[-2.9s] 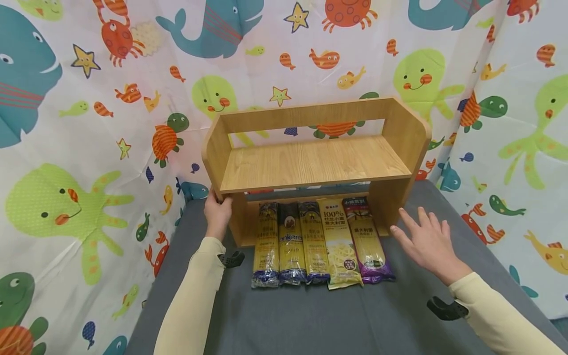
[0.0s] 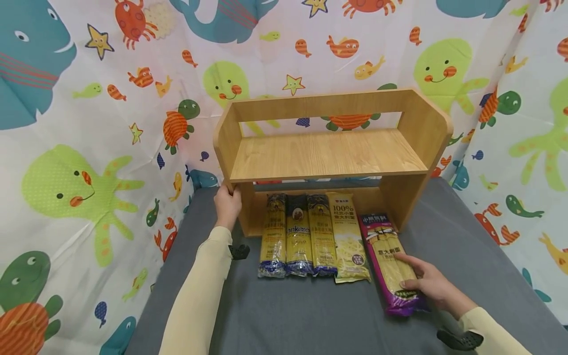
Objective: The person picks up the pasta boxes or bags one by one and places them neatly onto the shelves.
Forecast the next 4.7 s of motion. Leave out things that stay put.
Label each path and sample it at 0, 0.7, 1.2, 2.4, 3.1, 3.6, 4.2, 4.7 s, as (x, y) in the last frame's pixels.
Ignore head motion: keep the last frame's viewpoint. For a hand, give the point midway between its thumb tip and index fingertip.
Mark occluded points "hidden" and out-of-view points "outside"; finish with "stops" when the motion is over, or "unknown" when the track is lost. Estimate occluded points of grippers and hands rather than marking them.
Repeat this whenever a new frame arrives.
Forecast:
purple-edged spaghetti bag: (390, 261) (357, 267) (303, 221) (250, 158) stops
right hand: (397, 267) (371, 269) (317, 220) (258, 161) (297, 166) (380, 201) (368, 233) (352, 239)

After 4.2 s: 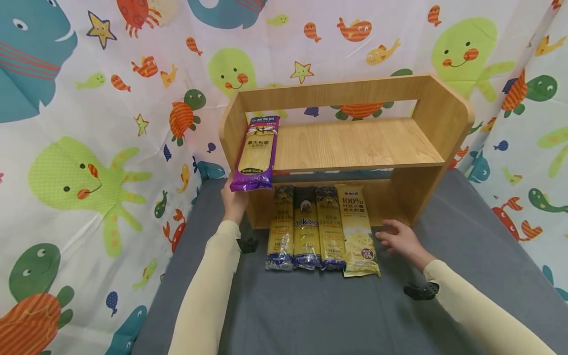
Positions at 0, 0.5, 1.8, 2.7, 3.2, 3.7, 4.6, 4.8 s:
pale yellow 100% pasta bag: (357, 230) (359, 231) (385, 278) (343, 205) (314, 170) (299, 153) (293, 153) (293, 152)
right hand: (379, 227) (362, 233) (390, 270) (351, 195) (323, 165) (309, 147) (309, 139) (321, 145)

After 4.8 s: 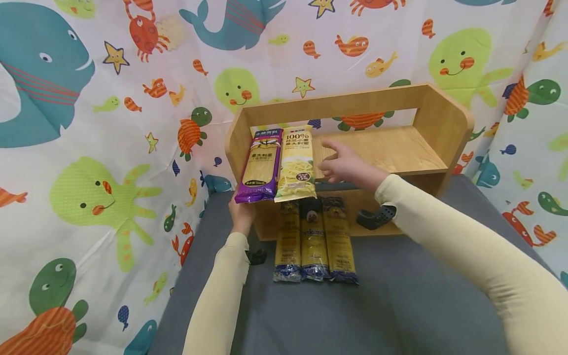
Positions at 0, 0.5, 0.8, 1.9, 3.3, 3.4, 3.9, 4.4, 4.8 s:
yellow spaghetti bag with blue ends: (338, 240) (338, 240) (338, 240) (337, 237) (375, 273) (387, 277) (427, 278) (469, 251) (413, 202)
right hand: (322, 154) (380, 185) (391, 206) (342, 239) (373, 266) (384, 268) (428, 270) (468, 234) (415, 189)

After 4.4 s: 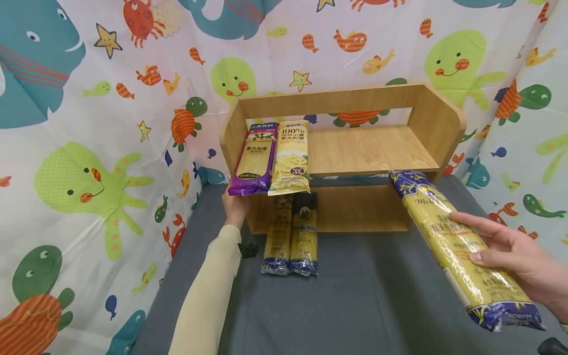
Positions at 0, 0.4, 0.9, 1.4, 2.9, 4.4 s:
yellow spaghetti bag with blue ends: (457, 248) (405, 199) (344, 173) (327, 157) stops
right hand: (457, 232) (408, 187) (347, 165) (332, 150) (343, 148) (319, 236)

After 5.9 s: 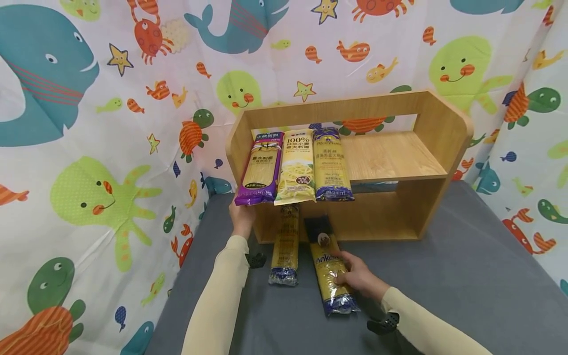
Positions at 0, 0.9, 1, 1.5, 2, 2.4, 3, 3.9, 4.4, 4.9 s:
blue and yellow Ankara spaghetti bag: (329, 264) (399, 290) (414, 291) (468, 271) (483, 214) (415, 183) (378, 166) (363, 161) stops
right hand: (335, 267) (405, 289) (424, 287) (480, 260) (496, 204) (426, 178) (383, 163) (366, 159) (385, 159) (409, 187)

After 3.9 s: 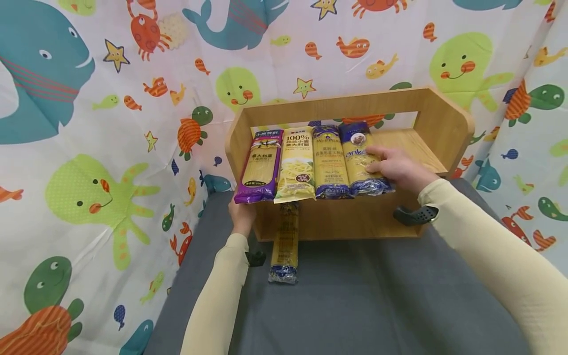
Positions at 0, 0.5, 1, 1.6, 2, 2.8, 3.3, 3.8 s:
yellow spaghetti bag with blue ends: (286, 241) (286, 241) (286, 241) (286, 241) (286, 241) (285, 240) (286, 241) (296, 251)
right hand: (366, 157) (386, 156) (410, 185) (380, 227) (344, 242) (291, 238) (291, 242) (301, 252)

